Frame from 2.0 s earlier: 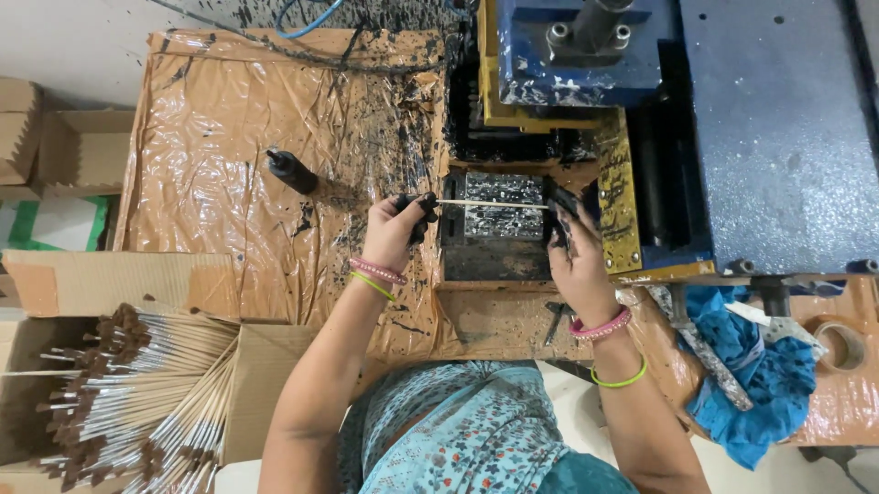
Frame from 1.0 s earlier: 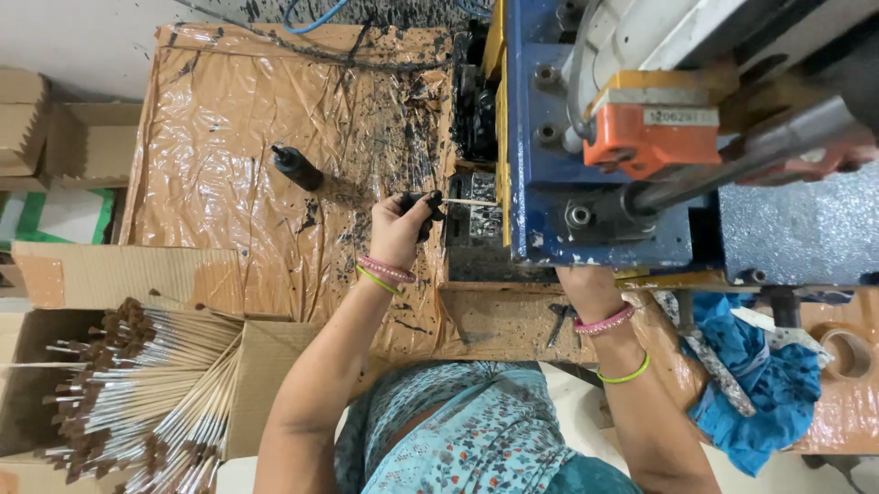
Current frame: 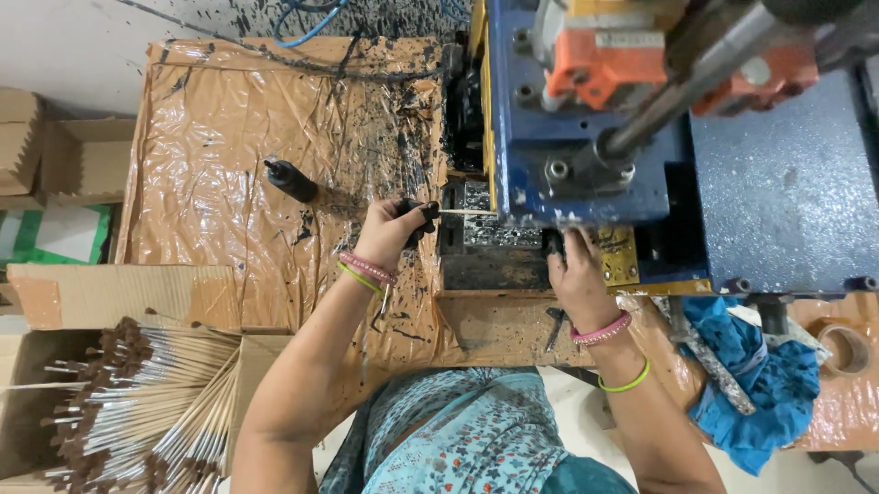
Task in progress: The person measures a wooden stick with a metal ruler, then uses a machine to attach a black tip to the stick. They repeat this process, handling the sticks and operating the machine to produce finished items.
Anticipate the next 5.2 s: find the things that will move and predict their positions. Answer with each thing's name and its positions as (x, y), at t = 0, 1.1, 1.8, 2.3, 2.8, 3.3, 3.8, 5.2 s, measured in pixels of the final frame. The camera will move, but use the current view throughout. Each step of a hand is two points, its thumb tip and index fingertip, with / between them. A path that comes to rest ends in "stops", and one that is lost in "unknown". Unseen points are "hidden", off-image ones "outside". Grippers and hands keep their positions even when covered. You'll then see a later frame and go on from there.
thin wooden-handled paintbrush: (481, 213) (484, 211) (466, 210) (486, 213) (486, 212) (460, 212) (486, 213) (477, 211)
left hand: (427, 210)/(431, 211) (428, 217)/(430, 210) (428, 212)/(421, 213) (428, 214)/(420, 217) (425, 211)/(425, 219) (431, 208)/(433, 220) (429, 213)/(437, 218) (468, 247)/(451, 207)
right hand: (556, 255)/(560, 227) (557, 249)/(557, 216) (549, 251)/(548, 233) (554, 247)/(556, 215) (553, 250)/(556, 217) (560, 251)/(552, 224) (536, 254)/(550, 216) (537, 251)/(544, 224)

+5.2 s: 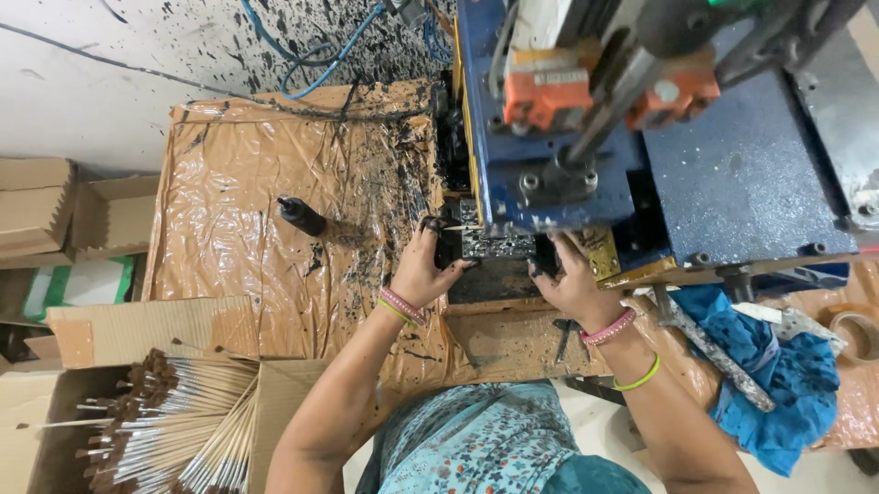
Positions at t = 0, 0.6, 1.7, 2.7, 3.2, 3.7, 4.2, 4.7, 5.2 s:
thin wooden-handled paintbrush: (470, 228) (482, 226) (485, 228) (459, 228) (484, 223) (487, 224) (463, 224) (489, 219) hidden
left hand: (464, 262)/(445, 225) (462, 261)/(443, 223) (461, 262)/(445, 223) (463, 261)/(441, 217) (458, 256)/(442, 228) (440, 231)/(439, 231) (437, 235)/(443, 232) (440, 228)/(439, 221) (347, 304)/(351, 303)
right hand: (531, 262)/(536, 236) (531, 262)/(538, 224) (533, 265)/(540, 227) (536, 268)/(539, 249) (534, 257)/(542, 221) (536, 260)/(544, 224) (541, 267)/(541, 248) (538, 254)/(544, 220) (784, 270)/(766, 248)

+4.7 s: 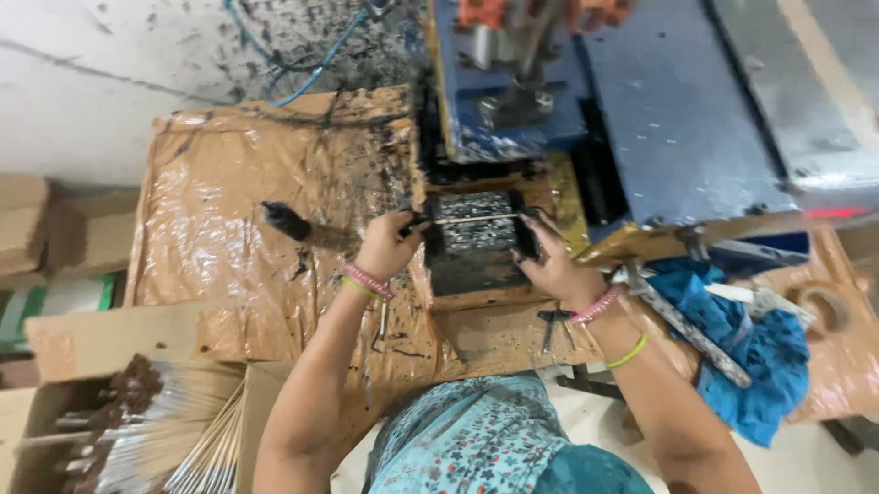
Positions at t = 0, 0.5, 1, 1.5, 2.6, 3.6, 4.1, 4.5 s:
thin wooden-handled paintbrush: (467, 218) hidden hidden hidden (411, 348) (424, 346) (408, 344) (359, 337)
left hand: (420, 229)/(418, 222) (333, 312)/(337, 311) (367, 318)/(350, 311) (364, 319)/(360, 310) (378, 392)/(374, 376) (395, 381)/(389, 374) (378, 385)/(375, 385) (353, 385)/(352, 385)
right hand: (517, 250)/(521, 216) (748, 249)/(730, 230) (704, 253)/(704, 232) outside (449, 326)/(443, 324) (454, 327)/(451, 326) (556, 315)/(552, 303) (589, 279)/(592, 266)

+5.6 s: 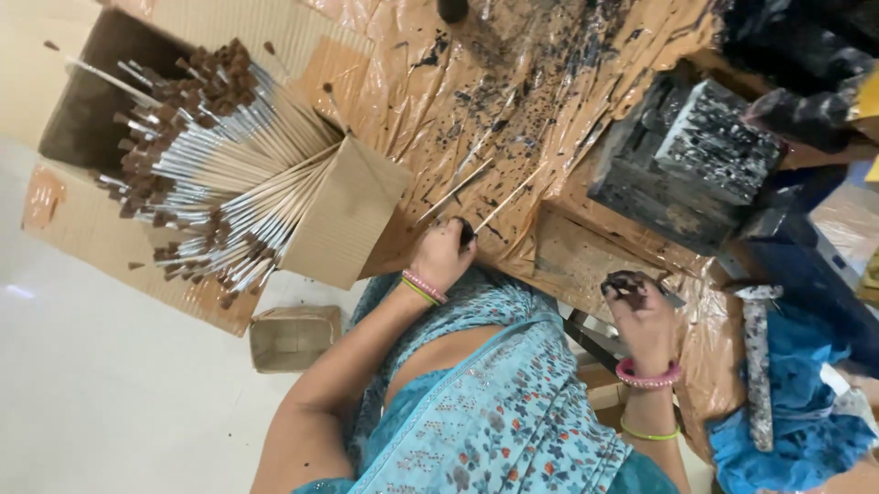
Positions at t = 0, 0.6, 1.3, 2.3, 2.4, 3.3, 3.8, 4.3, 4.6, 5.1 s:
thin wooden-handled paintbrush: (500, 207) (455, 181) (466, 186) (563, 263) (565, 263) (561, 260) (567, 261) (568, 266) stops
small flat metal blade: (625, 285) (546, 271) (555, 272) (570, 265) (565, 278) (591, 253) (552, 279) (552, 281) (550, 281) (582, 270)
left hand: (472, 241)/(461, 235) (421, 222)/(414, 213) (423, 226)/(412, 222) (536, 283)/(526, 284) (535, 283)/(525, 285) (528, 291)/(528, 287) stops
right hand: (610, 295)/(613, 284) (553, 285)/(549, 272) (564, 284)/(564, 273) (570, 278)/(571, 265) (566, 290)/(565, 272) (588, 260)/(587, 251) (554, 291)/(554, 277) (552, 295)/(554, 282) (552, 293)/(554, 283) (578, 279)/(580, 268)

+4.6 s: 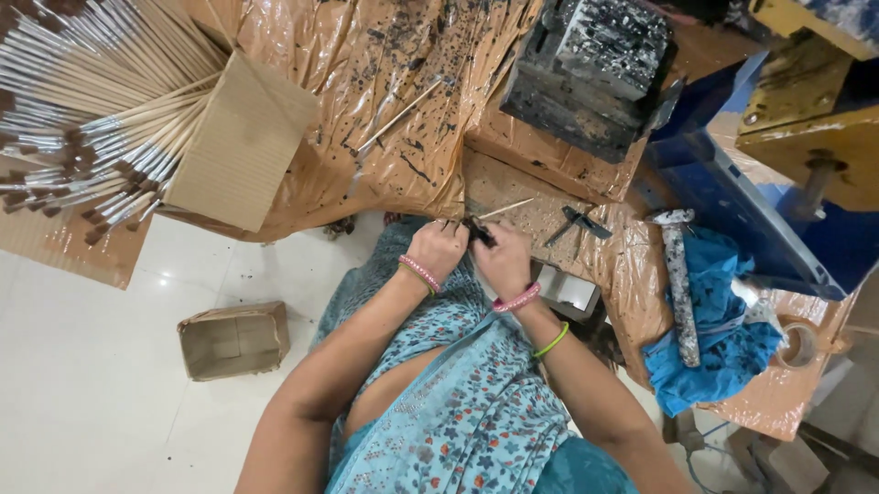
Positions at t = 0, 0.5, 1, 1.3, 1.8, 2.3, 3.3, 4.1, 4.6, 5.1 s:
small flat metal blade: (475, 226) (506, 213) (480, 220) (479, 225) (528, 215) (479, 231) (513, 210) (474, 230) (510, 201) (484, 215)
right hand: (478, 239)/(479, 228) (503, 222)/(505, 211) (482, 234)/(483, 224) (479, 236)/(481, 225) (523, 227)/(526, 222) (481, 246)/(479, 226) (514, 221)/(512, 210) (476, 244)/(473, 230) (508, 213)/(509, 205) (495, 231)/(488, 216)

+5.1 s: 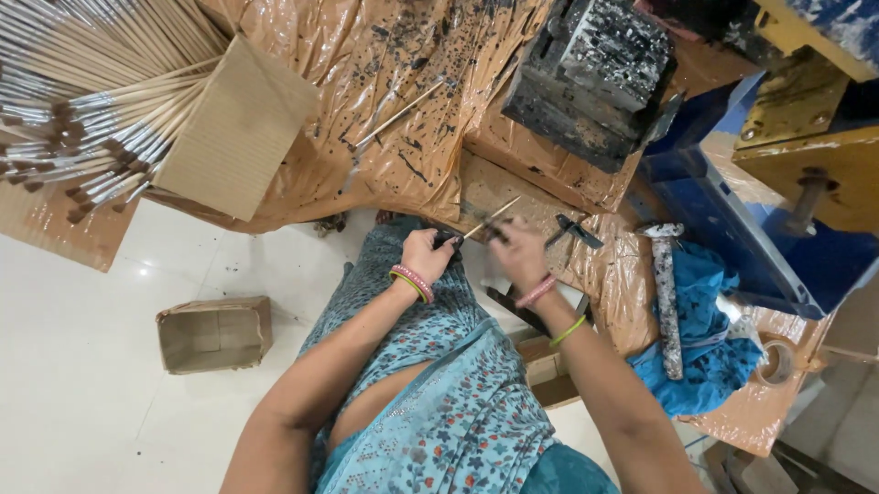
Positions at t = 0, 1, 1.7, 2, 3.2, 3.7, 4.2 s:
small flat metal blade: (485, 221) (513, 206) (542, 201) (538, 213) (526, 214) (473, 242) (523, 218)
right hand: (494, 238)/(488, 222) (508, 218)/(512, 208) (541, 207)/(541, 208) (536, 226)/(535, 218) (519, 222)/(523, 215) (490, 242)/(490, 225) (510, 231)/(513, 215)

